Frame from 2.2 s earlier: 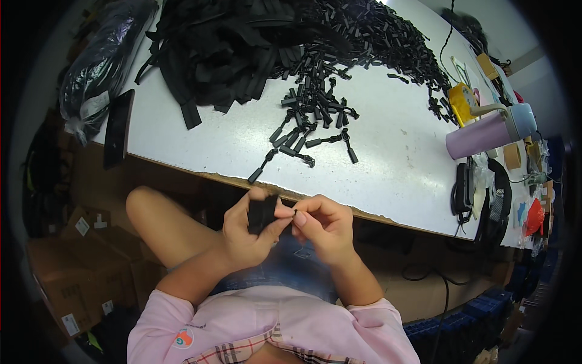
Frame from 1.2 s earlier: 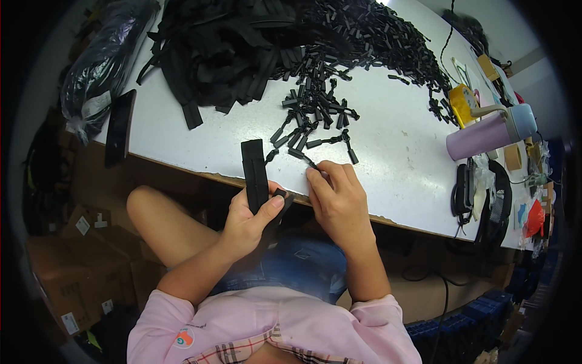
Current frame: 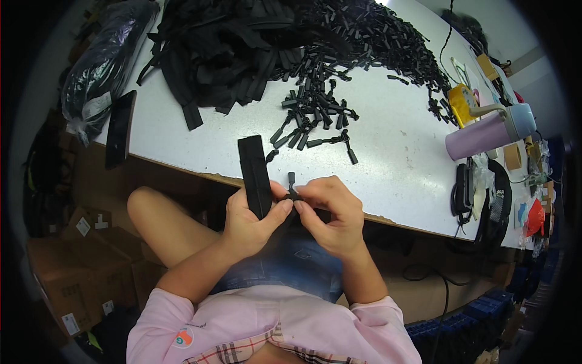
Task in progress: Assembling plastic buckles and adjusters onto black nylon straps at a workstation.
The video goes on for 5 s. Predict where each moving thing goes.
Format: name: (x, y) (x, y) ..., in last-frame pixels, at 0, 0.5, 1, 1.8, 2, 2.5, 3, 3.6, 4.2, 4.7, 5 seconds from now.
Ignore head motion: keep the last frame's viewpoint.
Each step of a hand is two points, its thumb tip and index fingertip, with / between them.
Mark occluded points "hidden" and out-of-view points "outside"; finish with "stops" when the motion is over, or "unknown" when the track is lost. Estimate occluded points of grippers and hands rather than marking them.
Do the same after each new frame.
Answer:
small stack of black zipper tapes: (256, 177) (254, 176) (248, 173) (252, 172) (257, 180) (246, 169) (264, 188) (257, 174) (263, 173) (254, 176) (251, 178)
black zipper slider with pull tab: (324, 141) (324, 141) (324, 141) (324, 141) (324, 141) (324, 141) (324, 141) (325, 142) (296, 185) stops
left hand: (286, 201)/(286, 192) (288, 207)/(285, 193) (286, 203)/(287, 187) (286, 205)/(288, 192) (289, 211)/(291, 200) (278, 195)/(278, 197) (286, 220)/(284, 211) (274, 199)/(281, 196) (295, 197)/(295, 191) (291, 202)/(291, 193) (289, 203)/(291, 188)
right hand: (303, 201)/(302, 192) (297, 206)/(302, 199) (295, 206)/(297, 200) (294, 208)/(292, 207) (298, 214)/(295, 211) (284, 234)/(287, 221) (295, 218)/(298, 217) (345, 154)/(342, 139) (308, 200)/(310, 192) (304, 203)/(303, 192) (298, 205)/(301, 198)

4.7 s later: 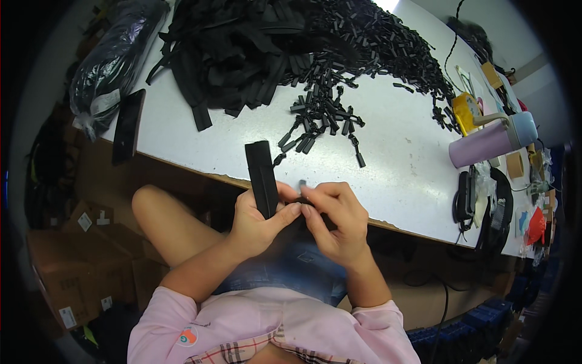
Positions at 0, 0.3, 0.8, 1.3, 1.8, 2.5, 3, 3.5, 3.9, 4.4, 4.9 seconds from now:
small stack of black zipper tapes: (262, 178) (259, 180) (262, 176) (262, 183) (261, 183) (282, 201) (257, 173) (265, 180) (271, 184) (290, 195) (294, 198)
small cluster of black zipper sliders: (320, 116) (320, 116) (320, 116) (320, 116) (320, 116) (320, 116) (322, 117) (323, 139) stops
black zipper slider with pull tab: hidden hidden hidden hidden hidden hidden hidden (321, 172) (327, 182) (304, 197) hidden
left hand: (297, 205)/(297, 196) (296, 205)/(298, 191) (295, 203)/(302, 193) (298, 209)/(299, 197) (290, 206)/(289, 206) (292, 217)/(289, 205) (277, 194)/(284, 193) (281, 200)/(287, 197) (294, 206)/(293, 197) (299, 212)/(297, 201) (301, 215)/(299, 207)
right hand: (310, 206)/(309, 195) (304, 207)/(308, 202) (305, 205)/(308, 203) (306, 209)/(304, 210) (294, 230)/(297, 222) (303, 211)/(301, 213) (324, 148)/(316, 119) (342, 180)/(345, 165) (332, 186)/(330, 183) (314, 199)/(307, 197) (312, 199)/(305, 197)

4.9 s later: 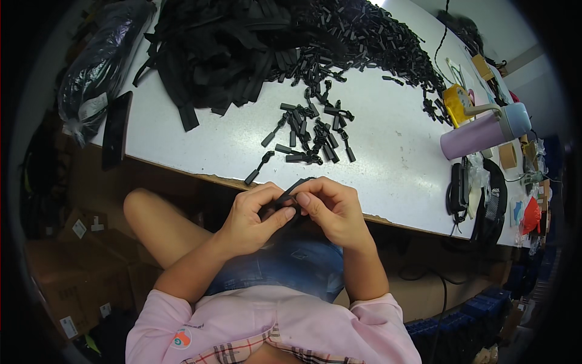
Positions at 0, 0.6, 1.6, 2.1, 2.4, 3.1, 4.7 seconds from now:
small stack of black zipper tapes: (284, 196) (283, 197) (260, 192) (258, 194) (269, 198) (258, 201) (277, 208)
left hand: (291, 213)/(289, 204) (292, 212)/(289, 200) (285, 209)/(289, 198) (283, 206)/(287, 194) (286, 209)/(289, 199) (282, 210)/(287, 197) (276, 205)/(276, 198)
right hand: (302, 196)/(295, 194) (302, 196)/(297, 194) (299, 214)/(299, 210) (292, 209)/(290, 208) (296, 211)/(293, 212) (293, 214)/(292, 209) (315, 172)/(318, 163)

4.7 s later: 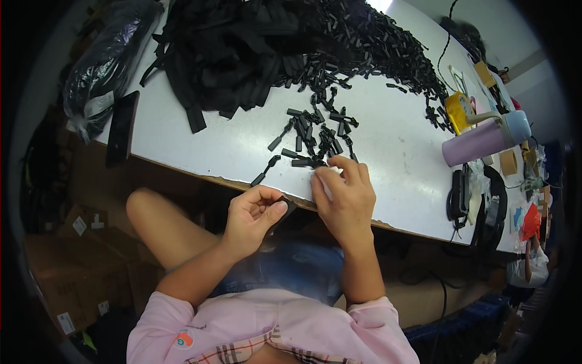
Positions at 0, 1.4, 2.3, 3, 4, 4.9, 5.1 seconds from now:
small stack of black zipper tapes: (283, 211) (292, 216) (292, 218) (302, 232) (297, 240) (289, 223) (287, 224)
black zipper slider with pull tab: (307, 163) (293, 188) hidden hidden hidden hidden hidden
left hand: (282, 208)/(283, 201) (292, 209)/(292, 200) (290, 211)/(297, 201) (299, 225)/(305, 214) (295, 228)/(293, 224) (287, 220)/(285, 215) (283, 221)/(282, 215)
right hand: (322, 177)/(325, 168) (298, 215)/(301, 206) (297, 214)/(300, 210) (308, 228)/(305, 225) (305, 234)/(310, 221) (296, 223)/(300, 211) (294, 223)/(298, 214)

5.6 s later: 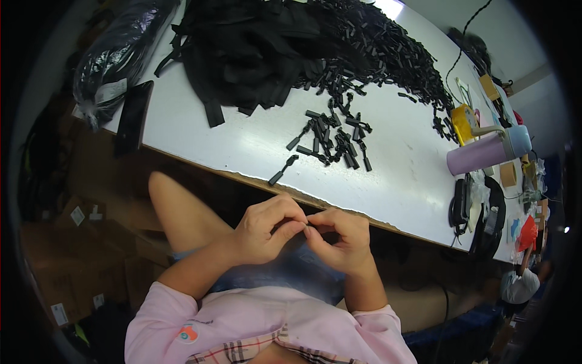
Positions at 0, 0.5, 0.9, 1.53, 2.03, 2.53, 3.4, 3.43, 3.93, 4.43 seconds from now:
thick bundle of black zipper tapes: hidden (252, 75) (241, 74) (251, 95) (299, 92) (349, 76) (314, 71) (313, 71) (307, 63) (301, 59)
black zipper tape strip: hidden hidden hidden hidden hidden hidden (354, 59) (355, 59) (416, 53) (318, 25)
left hand: (302, 225)/(300, 219) (211, 113)/(205, 99) (227, 129)/(226, 115) (243, 122)/(240, 92) (293, 99)/(295, 81) (339, 105)/(340, 95) (323, 67)/(322, 63) (323, 67)/(322, 63) (321, 66)/(318, 61) (313, 40)/(315, 33)
right hand: (308, 229)/(311, 220) (275, 230)/(282, 213) (217, 98)/(247, 80) (278, 109)/(278, 108) (316, 98)/(318, 77) (339, 76)/(334, 71) (372, 77)/(366, 71) (374, 77)/(368, 72) (453, 94)/(452, 88) (323, 45)/(326, 40)

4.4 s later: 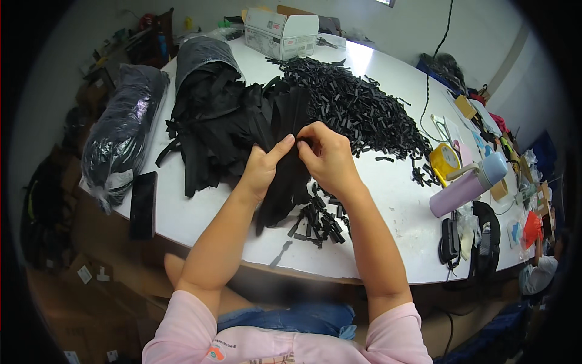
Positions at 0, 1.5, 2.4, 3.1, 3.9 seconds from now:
thick bundle of black zipper tapes: (285, 159) (196, 119) (293, 199) (339, 186) (206, 147)
left hand: (292, 140)/(294, 130) (224, 115)/(219, 118) (290, 203)/(287, 183) (319, 201)/(329, 178) (191, 110)/(226, 108)
right hand: (302, 143)/(304, 137) (245, 215)/(276, 164) (314, 179)/(309, 167) (345, 190)/(341, 177) (349, 213)/(351, 197)

